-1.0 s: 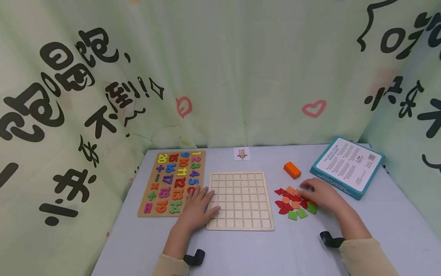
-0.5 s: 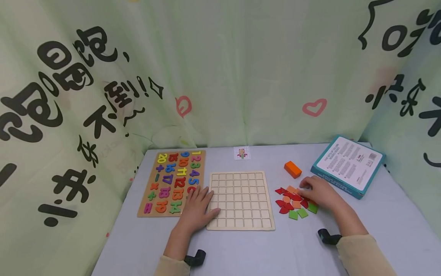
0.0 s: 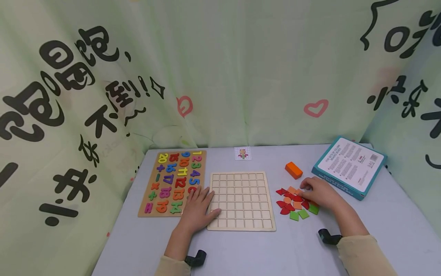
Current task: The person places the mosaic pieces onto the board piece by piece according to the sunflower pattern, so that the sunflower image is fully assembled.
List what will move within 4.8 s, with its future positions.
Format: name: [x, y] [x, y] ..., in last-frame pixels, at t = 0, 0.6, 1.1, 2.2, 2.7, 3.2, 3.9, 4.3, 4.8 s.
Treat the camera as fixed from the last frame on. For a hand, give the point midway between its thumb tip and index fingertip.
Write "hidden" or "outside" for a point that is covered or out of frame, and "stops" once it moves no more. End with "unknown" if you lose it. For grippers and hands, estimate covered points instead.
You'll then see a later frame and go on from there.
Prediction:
orange square tile: [300, 192] [301, 191] [300, 187] [250, 177] [239, 180] stops
right hand: [302, 191] [303, 192] [303, 188] [256, 178] [245, 180] [244, 181] [244, 181] [259, 176] [281, 184]

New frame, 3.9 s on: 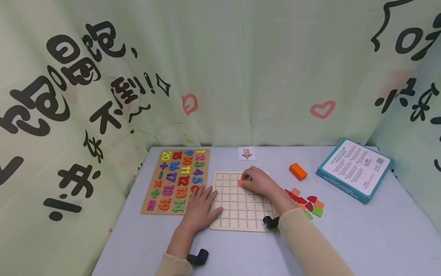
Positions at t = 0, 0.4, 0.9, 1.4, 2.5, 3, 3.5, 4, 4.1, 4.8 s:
red triangle tile: [284, 193] [284, 193] [284, 193] [284, 193] [275, 183] [261, 179] [247, 179] [238, 182] [236, 182] [234, 183]
right hand: [247, 181] [262, 177] [285, 185] [286, 193] [279, 184] [266, 180] [253, 179] [243, 182] [243, 182] [240, 182]

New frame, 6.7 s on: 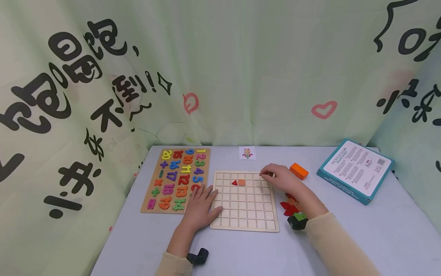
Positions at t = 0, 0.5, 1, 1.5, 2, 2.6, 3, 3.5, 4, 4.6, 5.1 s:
red triangle tile: [288, 193] [288, 193] [289, 192] [288, 191] [287, 190] [282, 183] [270, 178] [255, 177] [249, 182] stops
right hand: [266, 176] [291, 184] [290, 191] [289, 192] [289, 191] [283, 185] [272, 179] [259, 177] [254, 181] stops

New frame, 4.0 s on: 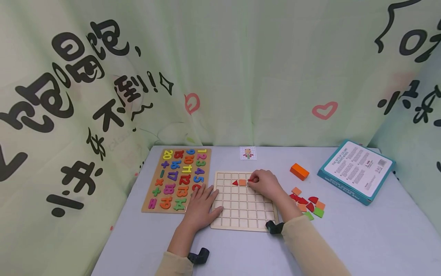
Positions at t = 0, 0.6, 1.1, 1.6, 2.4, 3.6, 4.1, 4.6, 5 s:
orange square tile: [296, 191] [296, 191] [296, 191] [296, 191] hidden [297, 191] [295, 187] [275, 186] [258, 185]
right hand: [254, 181] [255, 182] [256, 182] [257, 181] [292, 185] [301, 191] [299, 189] [281, 186] [264, 186]

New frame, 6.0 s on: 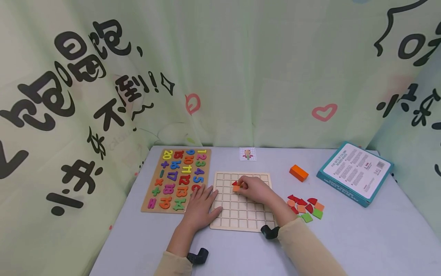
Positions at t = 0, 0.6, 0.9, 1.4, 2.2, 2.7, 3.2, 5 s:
orange square tile: [291, 203] [291, 203] [291, 203] [291, 203] [291, 203] [291, 203] [291, 203] [290, 193]
right hand: [242, 188] [241, 189] [241, 189] [243, 188] [282, 188] [300, 196] [295, 200] [291, 193]

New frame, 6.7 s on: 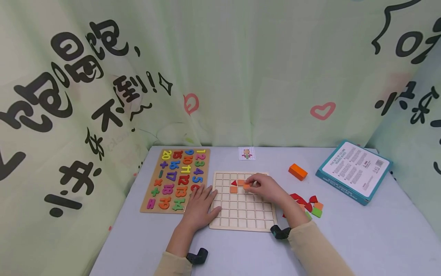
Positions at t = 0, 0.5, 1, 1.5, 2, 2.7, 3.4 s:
right hand: [251, 186] [246, 187] [245, 188] [246, 187] [259, 184] [309, 191] [325, 204]

